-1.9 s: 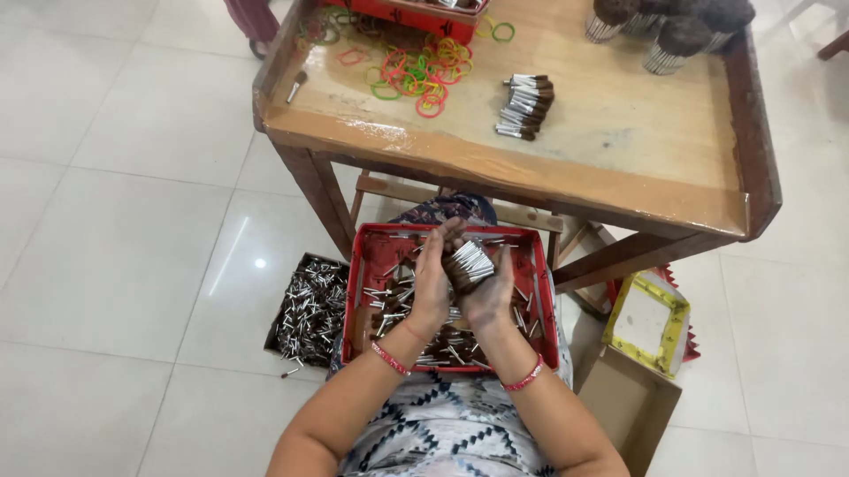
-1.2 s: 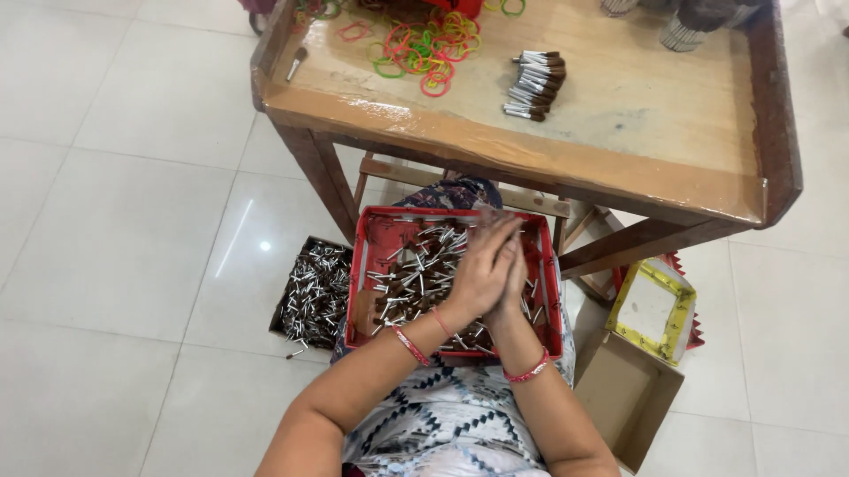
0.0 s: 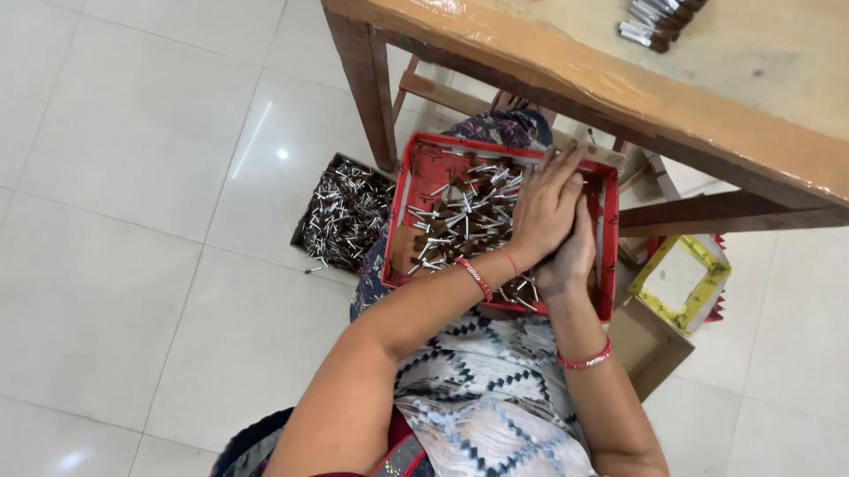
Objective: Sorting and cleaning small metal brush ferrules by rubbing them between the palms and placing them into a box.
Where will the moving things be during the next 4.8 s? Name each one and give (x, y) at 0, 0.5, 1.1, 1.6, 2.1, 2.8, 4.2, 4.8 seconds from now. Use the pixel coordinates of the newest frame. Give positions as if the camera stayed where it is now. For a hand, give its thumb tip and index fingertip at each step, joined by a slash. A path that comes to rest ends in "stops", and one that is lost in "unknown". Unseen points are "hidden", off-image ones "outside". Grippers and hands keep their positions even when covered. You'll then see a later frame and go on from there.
bundle of brush heads with metal ferrules: hidden (553, 234) hidden hidden hidden hidden (568, 245) hidden
left hand: (579, 179)/(582, 149) (573, 161)/(576, 132) (587, 207)/(598, 179) (597, 208)/(607, 178) (598, 198)/(607, 165) (585, 202)/(595, 174) (583, 179)/(585, 150) (612, 228)/(619, 200)
right hand: (586, 201)/(564, 178) (579, 192)/(554, 173) (597, 192)/(583, 164) (607, 186)/(590, 158) (607, 200)/(597, 159) (596, 194)/(575, 162) (592, 203)/(571, 180) (616, 206)/(592, 176)

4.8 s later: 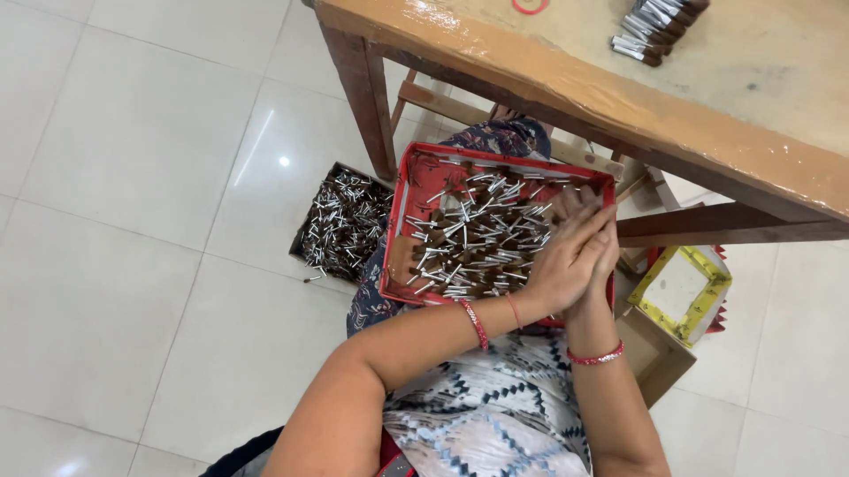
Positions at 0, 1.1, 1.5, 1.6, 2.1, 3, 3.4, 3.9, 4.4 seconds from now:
left hand: (605, 239)/(613, 212) (577, 193)/(579, 164) (575, 194)/(579, 166) (572, 192)/(573, 166) (571, 197)/(574, 167) (603, 236)/(609, 205) (585, 206)/(587, 173) (582, 205)/(585, 171) (577, 211)/(585, 183)
right hand: (609, 217)/(585, 187) (581, 218)/(560, 196) (599, 229)/(583, 199) (577, 223)/(569, 201) (576, 223)/(560, 202) (604, 219)/(588, 191) (594, 217)/(569, 196) (591, 214)/(571, 192) (581, 220)/(560, 201)

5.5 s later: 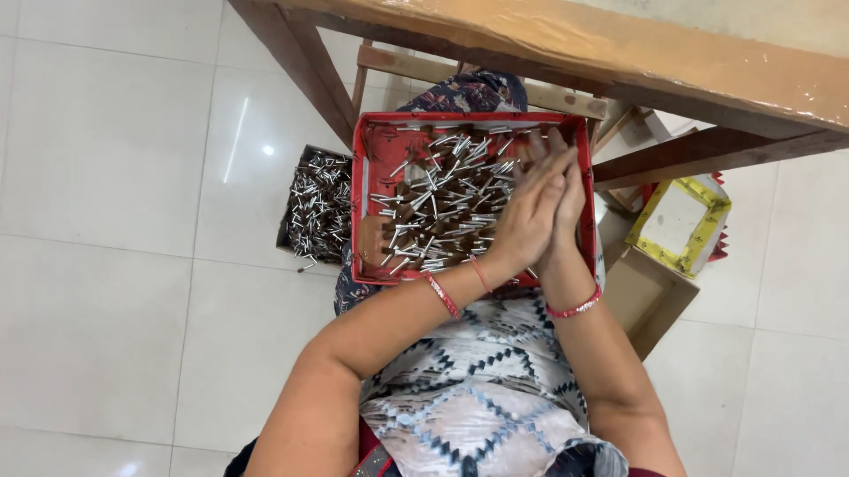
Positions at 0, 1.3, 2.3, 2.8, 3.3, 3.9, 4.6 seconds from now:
left hand: (560, 182)/(574, 154) (538, 172)/(548, 146) (541, 177)/(546, 150) (560, 186)/(566, 155) (546, 181)/(554, 154) (514, 149)/(517, 122) (519, 164)/(524, 137)
right hand: (574, 163)/(556, 131) (539, 176)/(525, 149) (547, 179)/(530, 160) (561, 180)/(540, 155) (552, 177)/(539, 150) (523, 182)/(506, 170) (524, 184)/(500, 171)

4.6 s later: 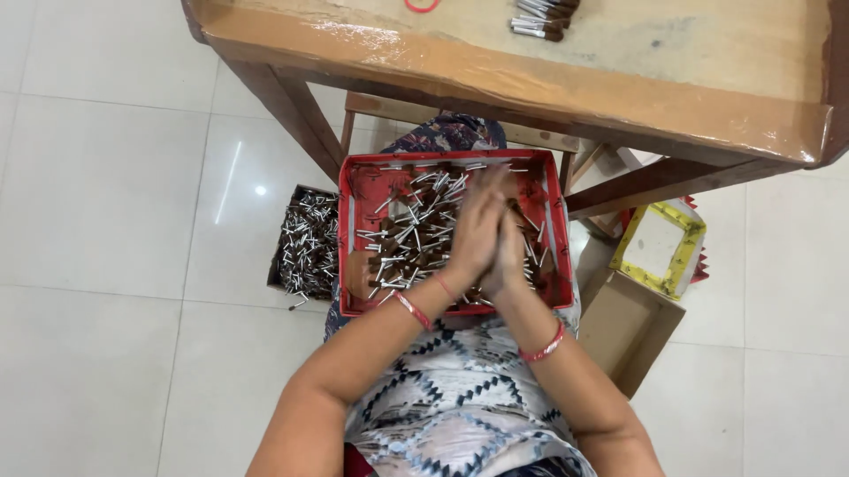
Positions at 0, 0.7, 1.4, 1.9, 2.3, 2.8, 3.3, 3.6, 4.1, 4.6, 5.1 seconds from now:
left hand: (500, 193)/(505, 167) (529, 223)/(534, 195) (530, 202)/(532, 176) (520, 197)/(518, 164) (532, 209)/(536, 181) (533, 219)/(538, 189) (538, 220)/(545, 189) (535, 209)/(536, 178) (533, 214)/(537, 183) (534, 224)/(539, 191) (547, 231)/(549, 195)
right hand: (508, 210)/(485, 198) (530, 200)/(511, 173) (536, 206)/(511, 188) (530, 210)/(509, 196) (536, 211)/(515, 191) (541, 213)/(528, 186) (543, 207)/(527, 182) (538, 217)/(518, 197) (538, 212)/(522, 184) (540, 210)/(525, 183) (528, 213)/(508, 198)

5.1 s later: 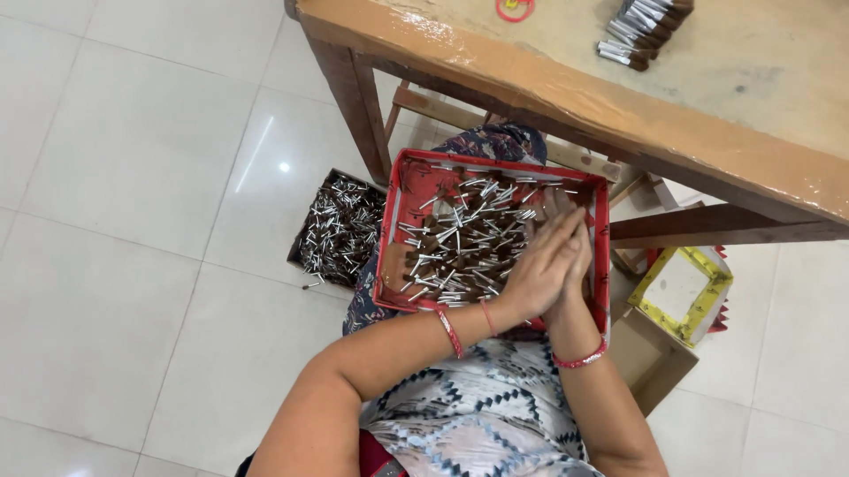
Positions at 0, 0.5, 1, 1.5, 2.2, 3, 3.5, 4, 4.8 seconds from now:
left hand: (576, 243)/(581, 208) (572, 240)/(577, 204) (573, 234)/(582, 201) (556, 218)/(563, 189) (555, 199)/(560, 170) (554, 205)/(558, 174) (571, 224)/(582, 192) (565, 229)/(576, 195) (524, 227)/(561, 186)
right hand: (555, 224)/(534, 207) (575, 215)/(558, 186) (560, 222)/(541, 186) (561, 223)/(537, 200) (561, 216)/(549, 199) (562, 224)/(551, 202) (571, 220)/(564, 190) (570, 216)/(556, 186) (562, 241)/(537, 207)

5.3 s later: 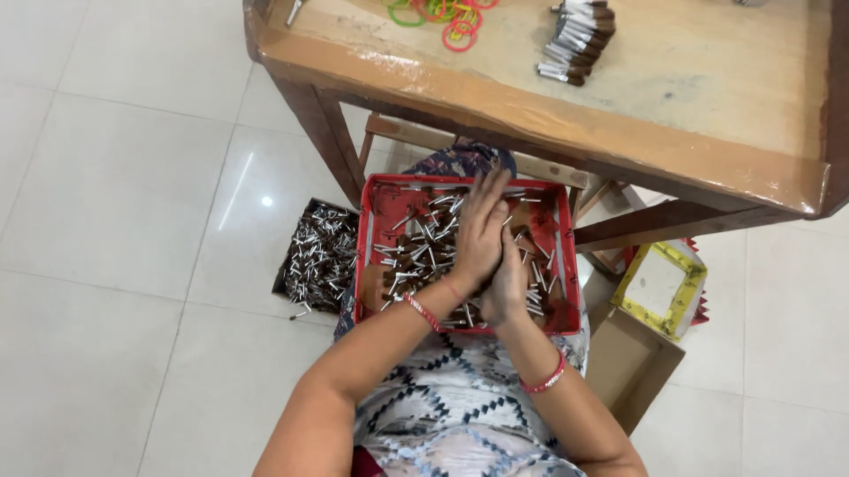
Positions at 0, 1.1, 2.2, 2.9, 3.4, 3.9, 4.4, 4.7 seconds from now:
bundle of brush heads with metal ferrules: hidden (512, 279) hidden (509, 256) (520, 274) (518, 261) (516, 250) (507, 263)
left hand: (501, 202)/(506, 171) (526, 201)/(530, 174) (527, 221)/(536, 189) (497, 229)/(529, 190) (519, 258)/(547, 214) (526, 222)/(530, 189) (490, 271)/(497, 255) (470, 270)/(480, 255)
right hand: (510, 231)/(489, 220) (536, 226)/(513, 211) (531, 220)/(517, 198) (548, 239)/(513, 216) (559, 238)/(527, 202) (529, 235)/(498, 214) (506, 240)/(503, 221) (492, 254)/(491, 238)

